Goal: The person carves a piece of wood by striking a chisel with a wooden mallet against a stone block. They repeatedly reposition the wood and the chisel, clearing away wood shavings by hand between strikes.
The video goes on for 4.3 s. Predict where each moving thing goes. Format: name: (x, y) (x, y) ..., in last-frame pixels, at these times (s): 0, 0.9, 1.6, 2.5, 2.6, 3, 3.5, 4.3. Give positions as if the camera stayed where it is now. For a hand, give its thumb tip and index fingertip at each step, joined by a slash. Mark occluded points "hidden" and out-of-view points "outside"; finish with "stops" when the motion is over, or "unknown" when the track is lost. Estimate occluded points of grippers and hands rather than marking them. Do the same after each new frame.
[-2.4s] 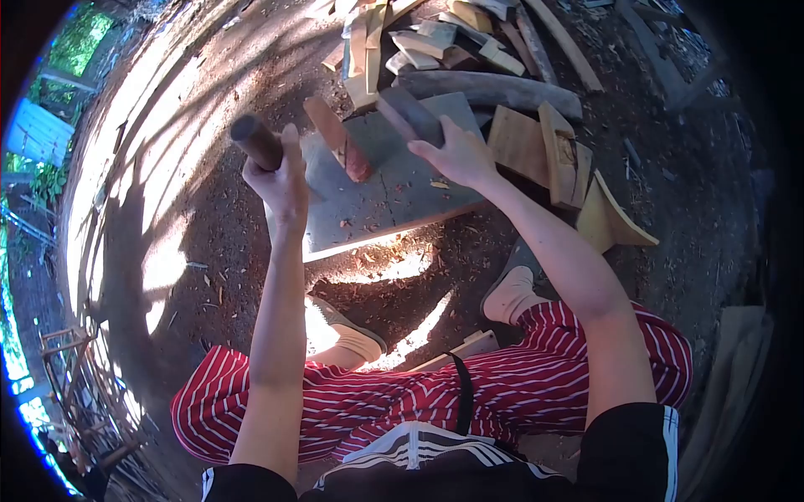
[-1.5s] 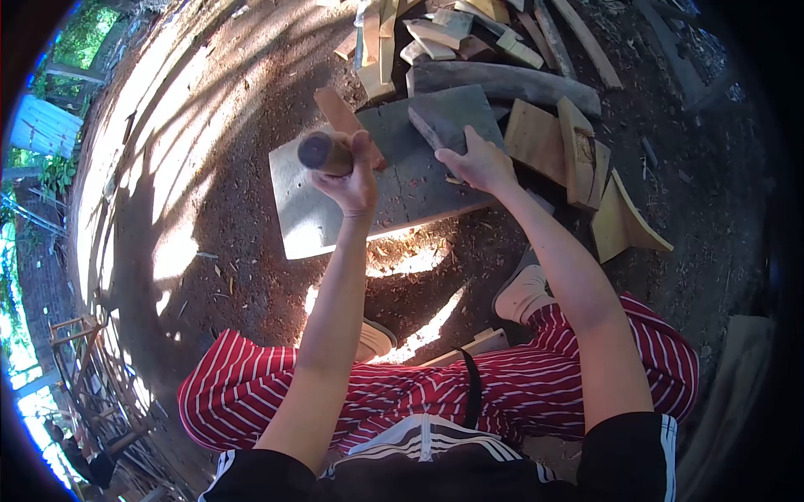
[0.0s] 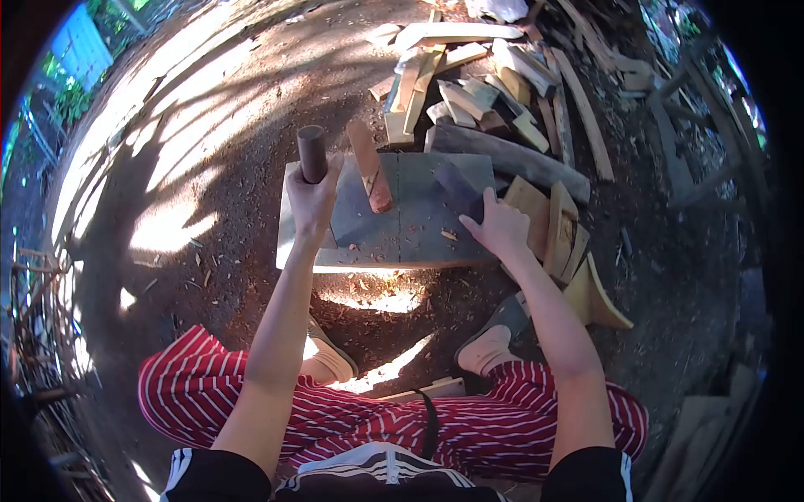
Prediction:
wooden-handled chisel: (314, 166) (289, 175) (297, 184) (263, 165) (265, 166) (234, 184) (231, 217) (238, 218)
reddish wood workpiece: (369, 167) (388, 177) (364, 226) (387, 177) (385, 176) (373, 193) (380, 195) (371, 199)
left hand: (337, 158)/(331, 170) (302, 157)/(296, 164) (310, 164)/(301, 167) (259, 133)/(265, 151) (261, 135)/(268, 153) (239, 142)/(240, 156) (247, 171)/(245, 181) (260, 176)/(261, 196)
right hand: (466, 222)/(489, 202) (406, 193)/(403, 195) (400, 256)/(406, 227) (427, 211)/(423, 177) (408, 208)/(411, 175) (404, 214)/(380, 194) (354, 221)/(342, 205) (382, 241)/(400, 193)

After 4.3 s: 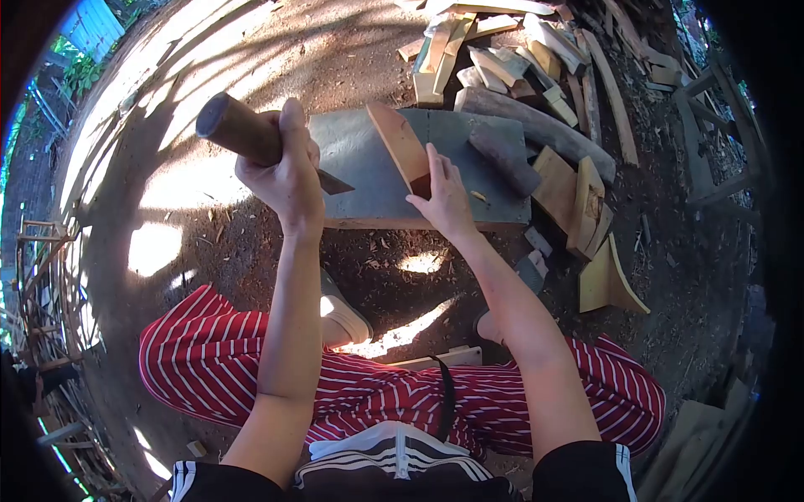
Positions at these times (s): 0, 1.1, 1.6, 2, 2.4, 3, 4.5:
wooden-handled chisel: (266, 146) (283, 138) (270, 143) (278, 143) (287, 143) (290, 144) (464, 153)
reddish wood workpiece: (402, 151) (390, 158) (382, 160) (396, 157) (394, 157) (389, 175) (393, 157)
left hand: (296, 101)/(294, 124) (308, 103)/(309, 120) (291, 106)/(296, 123) (302, 106)/(304, 122) (310, 107)/(311, 121) (310, 110)/(310, 125) (490, 171)/(500, 163)
right hand: (410, 196)/(433, 146) (418, 200)/(439, 169) (410, 198)/(413, 166) (400, 197)/(423, 175) (393, 192)/(419, 159) (382, 155)/(400, 126) (436, 174)/(432, 148)

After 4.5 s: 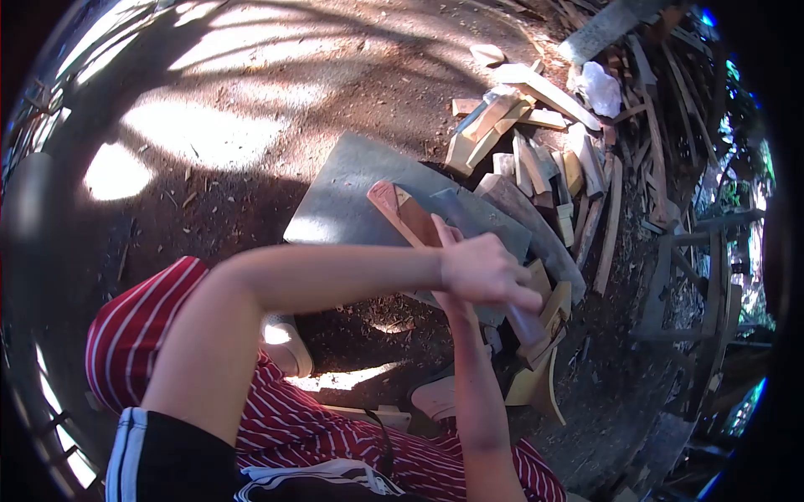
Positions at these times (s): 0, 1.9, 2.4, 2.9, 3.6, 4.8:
wooden-handled chisel: (492, 270) (482, 235) (476, 246) (479, 239) (474, 250) (464, 218)
dark wooden block mallet: (513, 283) (513, 283) (513, 283) (513, 283) hidden (613, 337)
left hand: (506, 296)/(521, 298) (543, 273)/(520, 233) (509, 278)/(507, 248) (508, 266)/(503, 246) (495, 277)/(495, 260) (505, 251)/(498, 225)
right hand: (437, 249)/(447, 224) (431, 256)/(451, 224) (429, 248)/(445, 224) (428, 251)/(444, 225) (495, 281)/(519, 263) (561, 321)/(592, 290)

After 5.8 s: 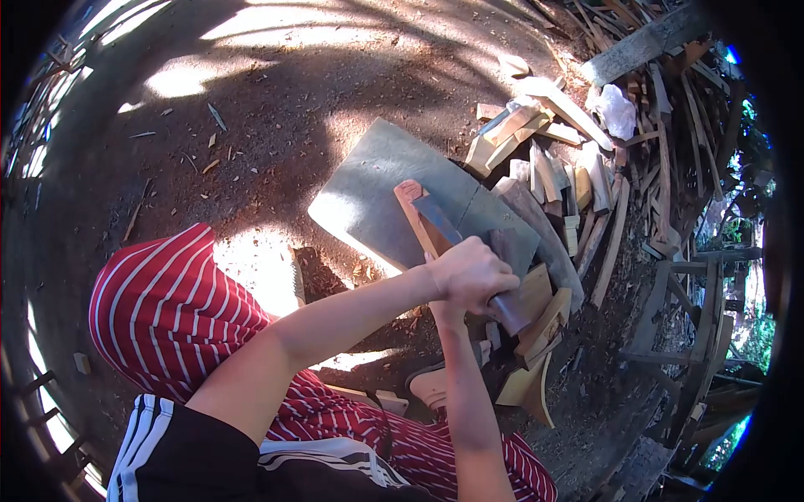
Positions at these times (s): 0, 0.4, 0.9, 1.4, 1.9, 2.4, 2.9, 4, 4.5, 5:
wooden-handled chisel: (475, 266) (477, 262) (478, 261) (479, 254) (486, 237) (482, 233) (475, 236) (472, 263) (404, 128) (476, 241)
dark wooden block mallet: (505, 247) (505, 247) (505, 247) (507, 259) (508, 269) (589, 296) (549, 298) (504, 257) stops
left hand: (497, 306)/(498, 288) (496, 293)/(504, 278) (498, 289)/(502, 276) (505, 283)/(503, 269) (512, 263)/(512, 243) (510, 260)/(508, 240) (506, 262)/(499, 245) (494, 289)/(498, 278) (443, 108)/(433, 116) (509, 264)/(508, 239)
right hand: (437, 278)/(462, 268) (427, 262)/(456, 248) (436, 265)/(455, 248) (441, 264)/(455, 244) (497, 268)/(525, 257) (558, 315)/(607, 298) (546, 322)/(583, 316) (436, 269)/(444, 256) (426, 264)/(455, 241) (426, 265)/(452, 244)

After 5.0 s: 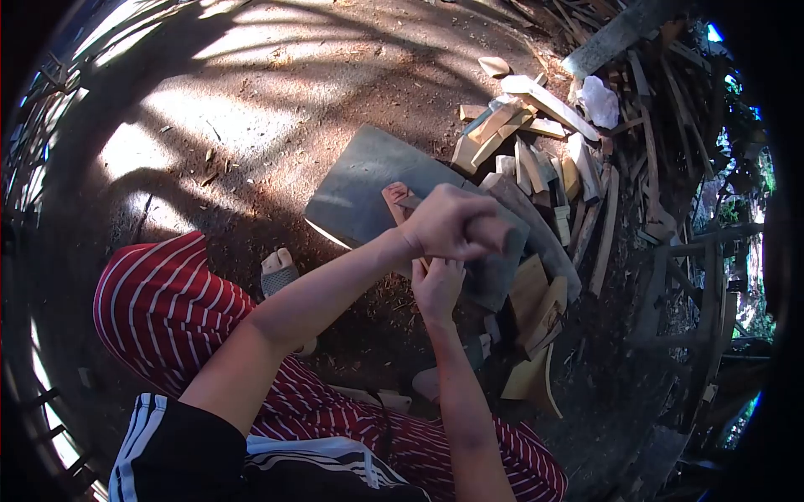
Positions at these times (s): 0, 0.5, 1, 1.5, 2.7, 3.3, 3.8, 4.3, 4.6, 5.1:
wooden-handled chisel: (457, 223) (459, 242) (465, 245) (465, 220) (452, 219) (461, 240) (354, 119) (466, 241) (471, 247) (465, 216)
dark wooden block mallet: (499, 261) (519, 266) (543, 272) (568, 278) (525, 251) (512, 251) (499, 250) stops
reddish wood workpiece: (410, 223) (410, 222) (414, 223) (414, 223) (414, 223) (408, 220) (419, 222) (420, 214) stops
left hand: (491, 243)/(487, 219) (485, 263)/(487, 242) (487, 266)/(490, 246) (495, 242)/(491, 221) (475, 243)/(479, 223) (487, 255)/(491, 240) (380, 88)/(377, 97) (487, 266)/(497, 246) (490, 268)/(500, 252) (491, 229)/(490, 213)
right hand: (417, 259)/(441, 236) (424, 261)/(445, 239) (491, 259)/(506, 252) (526, 302)/(565, 276) (507, 269)/(532, 264) (427, 248)/(440, 237) (417, 253)/(441, 229) (429, 251)/(449, 232) (423, 255)/(449, 233) (428, 261)/(445, 242)

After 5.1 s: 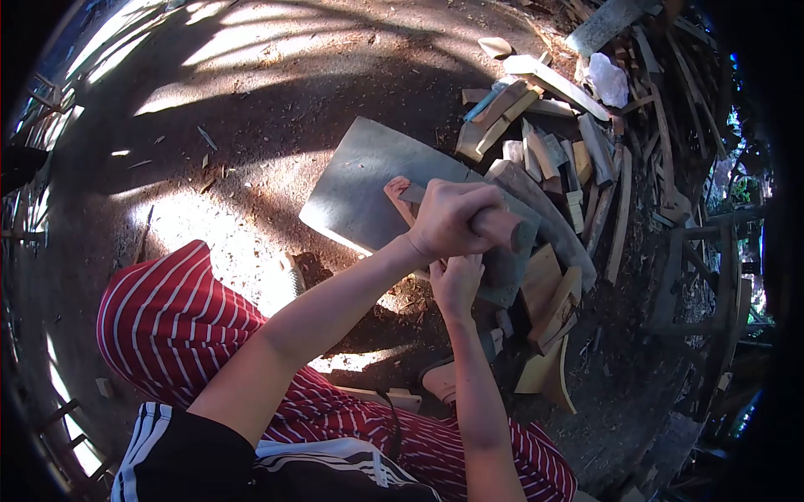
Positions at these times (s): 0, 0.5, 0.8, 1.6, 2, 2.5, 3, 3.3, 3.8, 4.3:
wooden-handled chisel: (465, 216) (462, 182) (474, 203) (469, 206) (460, 201) (447, 195) (474, 238) (471, 208) (356, 132) (349, 129)
dark wooden block mallet: (500, 261) (500, 261) (506, 241) (556, 237) (576, 240) (526, 236) (524, 238) (515, 251) stops
reddish wood workpiece: (413, 217) (422, 211) (432, 226) (432, 226) (432, 226) (432, 226) (432, 226) (411, 230) (428, 212) (425, 216)
left hand: (494, 228)/(492, 211) (496, 197)/(486, 170) (504, 212)/(502, 193) (499, 227)/(501, 207) (490, 216)/(491, 197) (478, 210)/(479, 189) (498, 252)/(498, 235) (494, 217)/(492, 195) (387, 119)/(379, 129) (375, 101)/(370, 114)
right hand: (432, 259)/(450, 237) (439, 251)/(464, 226) (489, 246)/(514, 243) (569, 271)/(598, 241) (552, 274)/(564, 252) (531, 274)/(552, 239) (500, 256)/(520, 242) (425, 264)/(443, 234) (449, 251)/(451, 221) (435, 249)/(458, 217)

